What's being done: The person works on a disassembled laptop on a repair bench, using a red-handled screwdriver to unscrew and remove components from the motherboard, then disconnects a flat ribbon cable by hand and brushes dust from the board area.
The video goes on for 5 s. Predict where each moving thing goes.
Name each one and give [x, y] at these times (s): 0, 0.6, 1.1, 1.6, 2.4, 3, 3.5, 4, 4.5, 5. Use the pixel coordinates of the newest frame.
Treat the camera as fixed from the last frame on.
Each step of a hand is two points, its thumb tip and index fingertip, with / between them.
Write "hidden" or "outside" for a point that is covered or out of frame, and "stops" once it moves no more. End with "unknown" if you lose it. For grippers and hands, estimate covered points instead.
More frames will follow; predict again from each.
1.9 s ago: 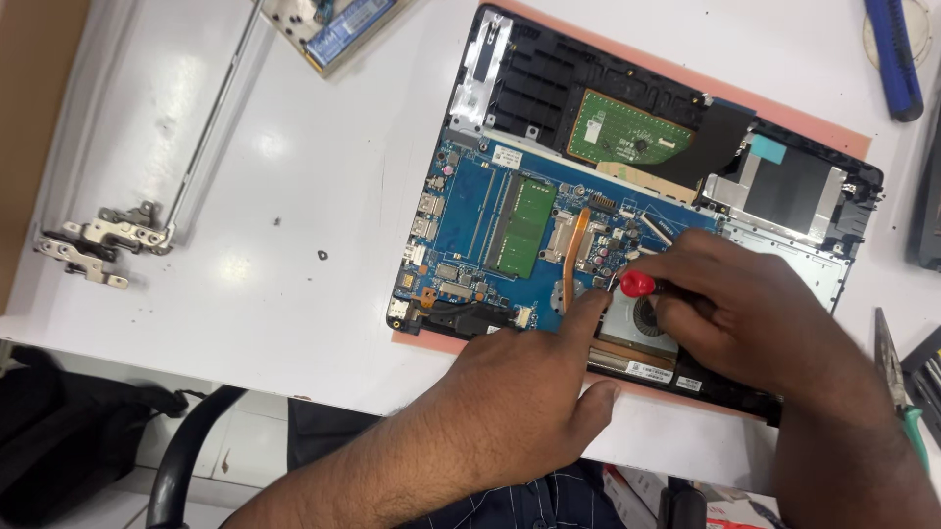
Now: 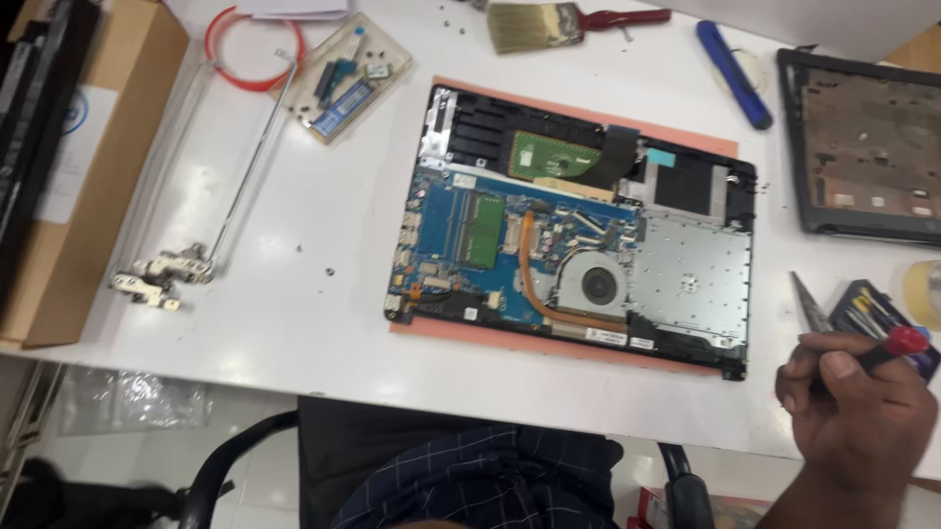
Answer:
red-capped black screwdriver: [870, 359] [708, 179] [649, 207] [624, 271] [643, 249] [664, 263] [669, 246] [648, 257] stops
wide black-gray ribbon cable with blue tip: [617, 153] [617, 153] [607, 189] [593, 216] [611, 187] [606, 193] [612, 197] [605, 214] stops
right hand: [836, 361]/[816, 355] [668, 192]/[659, 172] [606, 233]/[607, 212] [614, 288]/[598, 259] [612, 256]/[611, 230] [618, 272]/[597, 285] [616, 264]/[621, 240] [604, 280]/[603, 251] stops

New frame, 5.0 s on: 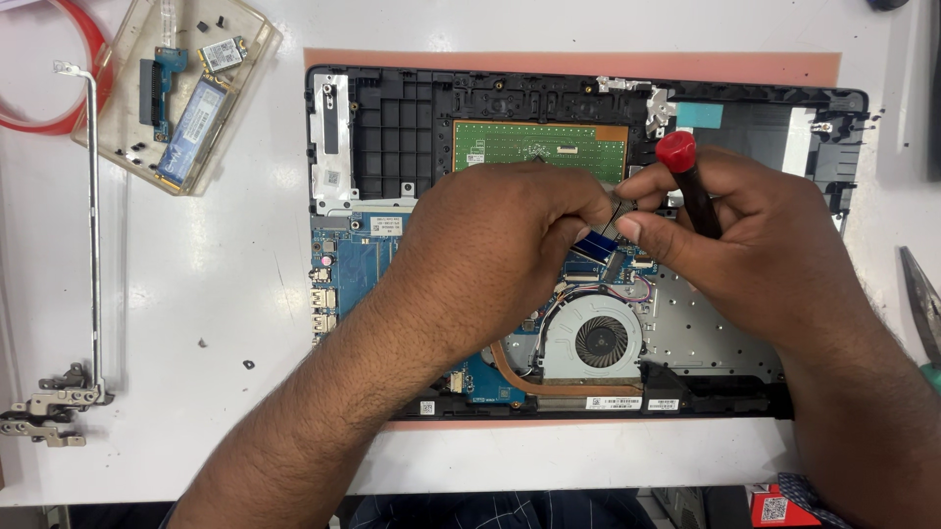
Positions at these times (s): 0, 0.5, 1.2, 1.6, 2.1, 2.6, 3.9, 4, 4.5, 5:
red-capped black screwdriver: [695, 195] [699, 192] [671, 224] [662, 226] [659, 234] [656, 247] [637, 272] [640, 274] [681, 237] [678, 241]
left hand: [593, 224]/[598, 220] [595, 223]/[600, 221] [550, 243]/[592, 230] [545, 231]/[587, 223] [540, 233]/[584, 217] [534, 268]/[576, 244] [544, 268]/[576, 243] [546, 271]/[575, 245] [577, 257]/[594, 196] [581, 234]/[595, 200]
right hand: [630, 233]/[635, 196] [630, 228]/[637, 191] [621, 255]/[628, 223] [612, 261]/[624, 227] [611, 268]/[618, 237] [623, 276]/[611, 257] [607, 289]/[613, 280] [616, 293]/[629, 291] [622, 269]/[633, 208] [618, 272]/[628, 228]

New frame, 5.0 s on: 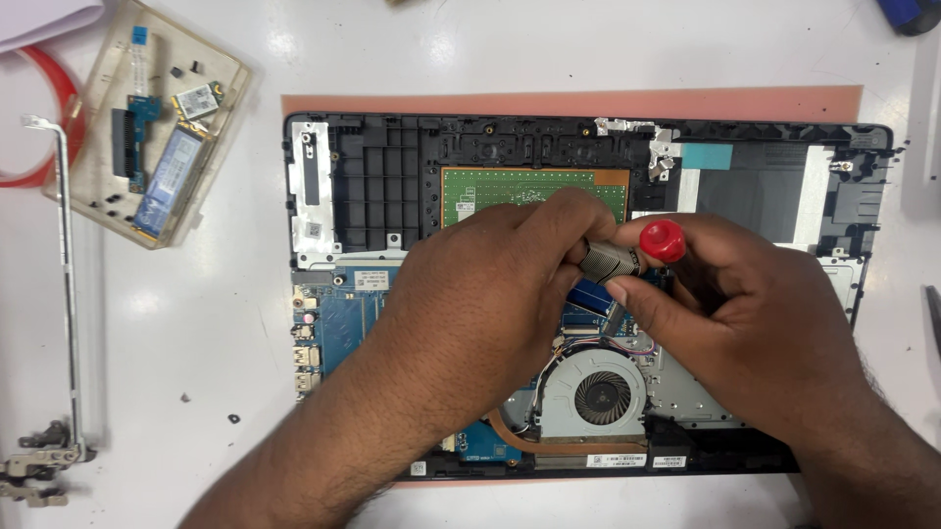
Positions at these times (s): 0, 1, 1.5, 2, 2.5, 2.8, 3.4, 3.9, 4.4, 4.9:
red-capped black screwdriver: [687, 264] [668, 293] [687, 291] [674, 292] [675, 291] [679, 293] [660, 301] [640, 315] [650, 310] [662, 312]
left hand: [583, 266]/[598, 230] [541, 321]/[580, 287] [536, 332]/[589, 282] [529, 295]/[568, 277] [529, 302]/[570, 269] [530, 303]/[569, 274] [541, 310]/[581, 270] [546, 294]/[585, 263] [553, 278]/[605, 208] [591, 296]/[594, 254]
right hand: [623, 297]/[634, 249] [619, 315]/[627, 265] [629, 319]/[644, 265] [616, 321]/[639, 269] [619, 317]/[645, 271] [621, 323]/[648, 274] [611, 322]/[637, 261] [637, 339]/[621, 298] [632, 336]/[627, 296] [625, 329]/[645, 294]

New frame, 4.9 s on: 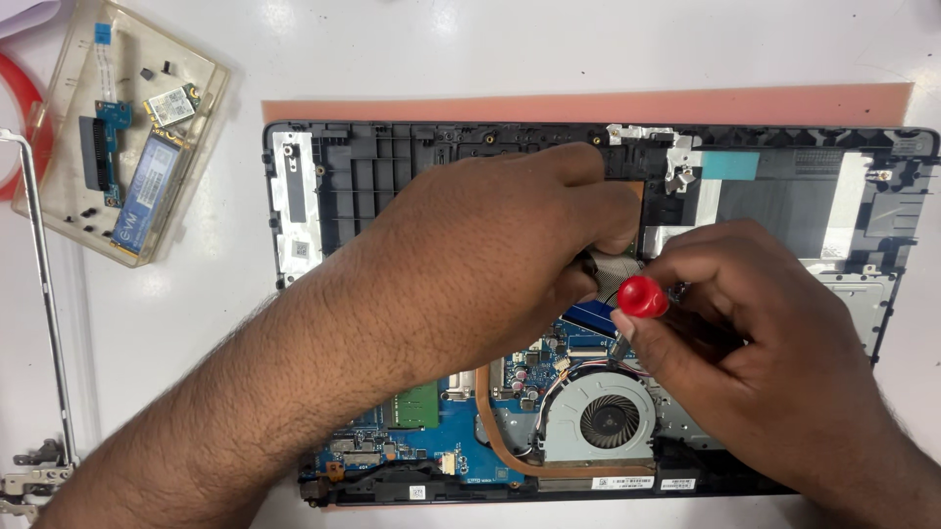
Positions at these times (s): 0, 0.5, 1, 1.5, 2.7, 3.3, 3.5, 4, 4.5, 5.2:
red-capped black screwdriver: [673, 313] [730, 300] [722, 306] [701, 304] [705, 293] [692, 281] [690, 275] [715, 251] [721, 245] [779, 221]
wide black-gray ribbon cable with blue tip: [615, 273] [618, 286] [616, 286] [607, 287] [608, 280] [608, 277] [620, 295] [608, 330] [610, 309] [602, 291]
left hand: [600, 300]/[603, 257] [590, 313]/[607, 263] [594, 319]/[623, 239] [595, 298]/[619, 235] [571, 343]/[571, 321] [578, 328]/[584, 305] [566, 321]/[594, 275] [572, 257]/[572, 210] [400, 284]/[389, 254] [402, 260]/[394, 229]
right hand: [634, 330]/[656, 293] [654, 328]/[670, 284] [649, 338]/[663, 284] [630, 332]/[659, 273] [635, 315]/[666, 298] [634, 316]/[665, 283] [631, 315]/[665, 282] [652, 273]/[663, 253] [659, 265]/[661, 240] [709, 233]/[714, 208]

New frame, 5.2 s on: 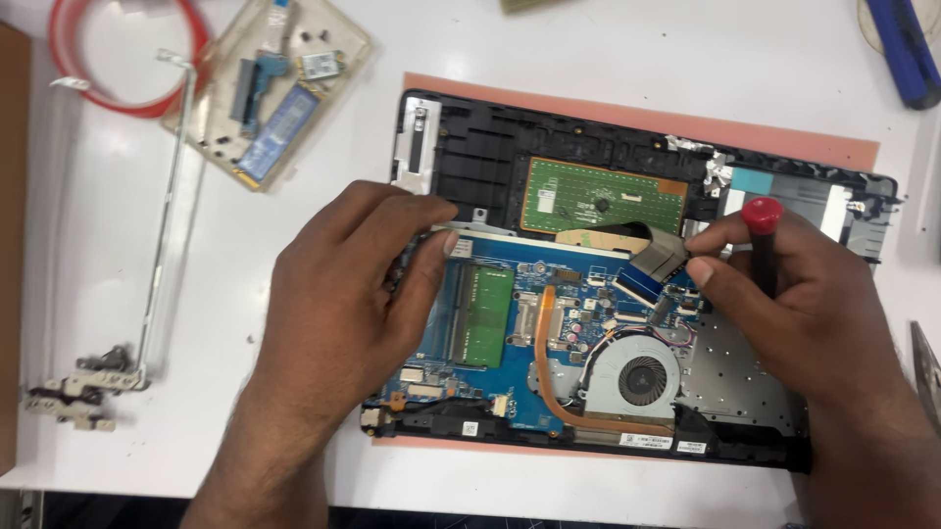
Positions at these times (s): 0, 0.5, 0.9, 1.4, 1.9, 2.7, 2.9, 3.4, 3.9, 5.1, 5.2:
red-capped black screwdriver: [763, 256] [936, 173] outside outside hidden [422, 24] [434, 42] [466, 50] stops
paintbrush with dark red handle: [532, 4] [532, 4] [532, 4] [532, 4] [532, 4] [532, 4] [532, 4] outside outside [524, 134] [508, 32]
small blue circuit board with long white ribbon cable: hidden outside outside outside outside [310, 77] [333, 70] outside [348, 50] [239, 101] [237, 101]
left hand: [450, 241]/[449, 213] [476, 207]/[468, 181] [502, 188]/[498, 162] [551, 176]/[544, 154] [528, 118]/[495, 45] [425, 54]/[440, 33] [436, 52]/[443, 29] outside [476, 36]/[479, 7] [370, 38]/[359, 3] [367, 33]/[354, 0]
right hand: [699, 267]/[704, 247] [889, 196]/[914, 168] outside outside outside [464, 4]/outside [475, 15]/outside unknown

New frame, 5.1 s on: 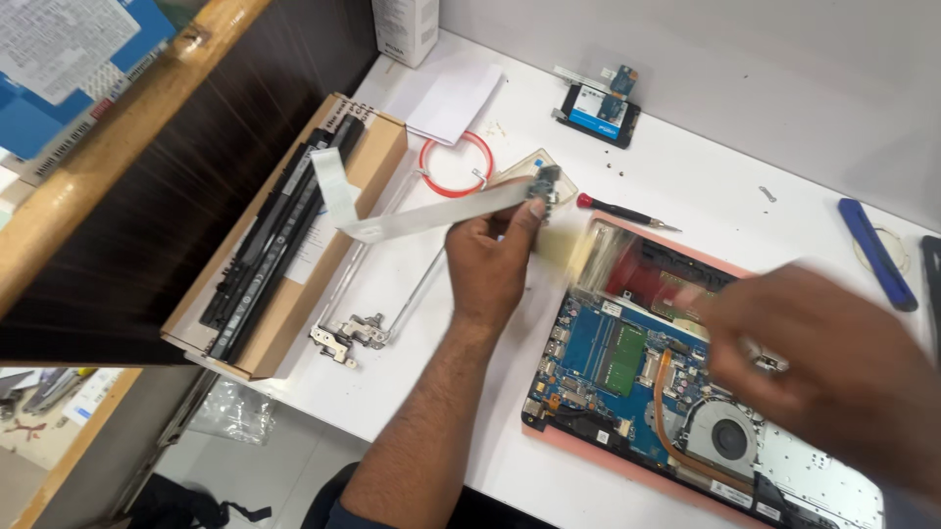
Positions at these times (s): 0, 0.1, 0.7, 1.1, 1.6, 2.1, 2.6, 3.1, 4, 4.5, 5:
paintbrush with dark red handle: [635, 273] [645, 214] [667, 249] [730, 180] [699, 188] [656, 277] [744, 177] [734, 183] stops
small blue circuit board with long white ribbon cable: [448, 213] [451, 212] [448, 212] [446, 224] [451, 226] [435, 213] [468, 232] [494, 319] [756, 350] [711, 372] [742, 408]
left hand: [539, 202]/[533, 184] [541, 199]/[534, 182] [539, 203]/[534, 183] [535, 211]/[528, 189] [540, 208]/[531, 180] [519, 199]/[510, 176] [563, 250]/[557, 220] [595, 353]/[601, 329] [547, 306]/[561, 267] [593, 281]/[612, 252] [759, 379]/[784, 354]
right hand: [715, 343]/[700, 316] [722, 321]/[711, 293] [725, 368]/[709, 319] [763, 278]/[764, 269] [750, 296]/[755, 300] [736, 331]/[728, 315] [768, 200]/[783, 174] [691, 277]/[671, 257] [895, 462]/outside [790, 444]/[830, 378] [761, 465]/[777, 414]

